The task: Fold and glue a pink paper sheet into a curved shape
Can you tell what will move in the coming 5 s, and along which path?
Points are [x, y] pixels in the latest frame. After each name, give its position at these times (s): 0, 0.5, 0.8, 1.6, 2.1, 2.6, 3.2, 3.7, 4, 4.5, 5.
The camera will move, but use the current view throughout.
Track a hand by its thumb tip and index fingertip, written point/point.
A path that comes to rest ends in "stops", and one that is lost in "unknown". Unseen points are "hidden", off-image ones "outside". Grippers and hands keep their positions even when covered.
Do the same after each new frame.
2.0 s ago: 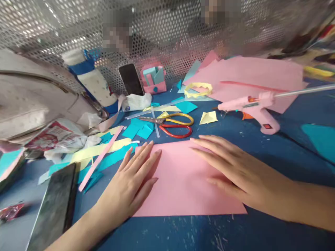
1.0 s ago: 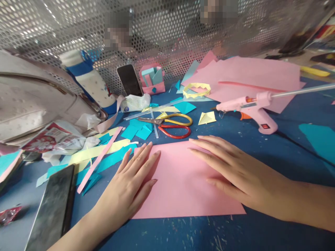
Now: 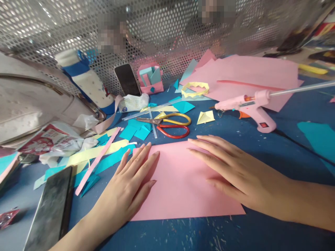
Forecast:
right hand: [209, 175]/[189, 152] [209, 175]/[188, 153] [208, 176]/[189, 153] [207, 176]/[188, 153] [208, 176]/[189, 154] [199, 177]/[185, 152] [169, 162]/[160, 149] [141, 163]/[135, 154] [150, 161]/[141, 153] [193, 155]/[181, 143] [211, 143]/[203, 133]

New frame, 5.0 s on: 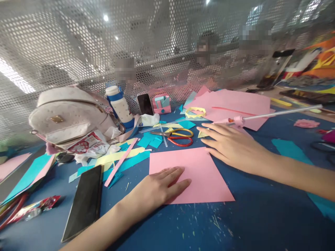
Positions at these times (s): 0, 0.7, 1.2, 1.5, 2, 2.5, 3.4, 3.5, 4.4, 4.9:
pink paper sheet with a center fold: [186, 174] [188, 188] [184, 169] [184, 171] [179, 171] [180, 171] [184, 182] [185, 182] [191, 188] [185, 177]
left hand: [173, 187]/[189, 181] [152, 155]/[155, 148] [158, 158]/[164, 166] [157, 162]/[161, 173] [155, 157]/[154, 169] [151, 157]/[157, 160] [159, 162]/[156, 174] [159, 163]/[157, 174] [164, 164]/[160, 180] [163, 162]/[160, 180]
right hand: [206, 147]/[201, 142] [177, 163]/[189, 161] [194, 144]/[189, 150] [194, 146]/[185, 149] [188, 157]/[187, 158] [189, 153]/[186, 156] unknown

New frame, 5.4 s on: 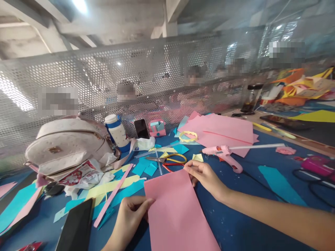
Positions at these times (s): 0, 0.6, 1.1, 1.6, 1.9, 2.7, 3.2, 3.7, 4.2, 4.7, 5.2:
pink paper sheet with a center fold: [178, 214] [170, 204] [169, 201] [167, 197] [167, 198] [160, 200] [160, 200] [160, 200] [181, 222] [182, 231] [181, 243]
left hand: [154, 198]/[150, 217] [146, 189]/[146, 199] [143, 189]/[145, 193] [141, 188]/[143, 188] [141, 188]/[142, 186] [137, 187]/[138, 192] [136, 186]/[137, 189] [136, 186]/[138, 191] [153, 198]/[149, 217] [157, 203]/[152, 223] [158, 205]/[151, 222]
right hand: [184, 168]/[185, 171] [177, 181]/[192, 187] [180, 185]/[193, 194] [183, 186]/[200, 194] [186, 197]/[206, 206] [192, 209]/[211, 222] [195, 207]/[221, 225] [200, 213]/[219, 235] [187, 194]/[199, 201] [186, 181]/[190, 193] [184, 178]/[193, 191]

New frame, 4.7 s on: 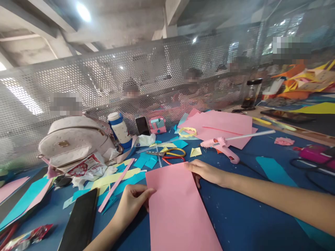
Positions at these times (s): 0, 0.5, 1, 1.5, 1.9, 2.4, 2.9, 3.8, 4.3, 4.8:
pink paper sheet with a center fold: [178, 211] [177, 221] [183, 218] [175, 227] [169, 224] [167, 229] [170, 233] [186, 212] [186, 215] [189, 234]
left hand: [156, 188]/[151, 205] [156, 189]/[150, 204] [154, 206]/[165, 193] [154, 204]/[159, 177] [151, 194]/[153, 174] [151, 188]/[154, 181] unknown
right hand: [182, 167]/[186, 179] [180, 165]/[189, 177] [177, 152]/[171, 163] [157, 167]/[152, 164] [153, 177]/[148, 171] [150, 207]/[141, 216] [151, 200]/[158, 204] [261, 192]/[247, 197] [243, 190]/[233, 192] [245, 227]/[229, 225]

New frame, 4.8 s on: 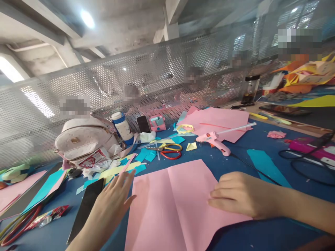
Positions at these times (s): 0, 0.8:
left hand: [130, 192]/[135, 174] [148, 215]/[159, 187]
right hand: [220, 200]/[210, 201] [204, 179]/[214, 185]

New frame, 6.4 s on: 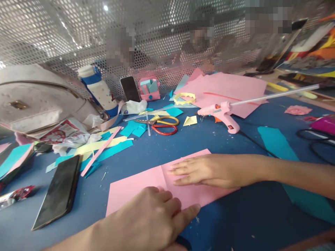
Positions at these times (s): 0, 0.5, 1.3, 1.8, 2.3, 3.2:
pink paper sheet with a center fold: [169, 187] [166, 176] [169, 197] [169, 201] [170, 196] [160, 188]
left hand: outside/[197, 208] [235, 230]/[241, 190] outside/[159, 227] unknown
right hand: [195, 183]/[171, 185] [196, 171]/[172, 168] [196, 179]/[172, 172] [196, 182]/[172, 172] [194, 182]/[175, 161] [187, 151]/[184, 155]

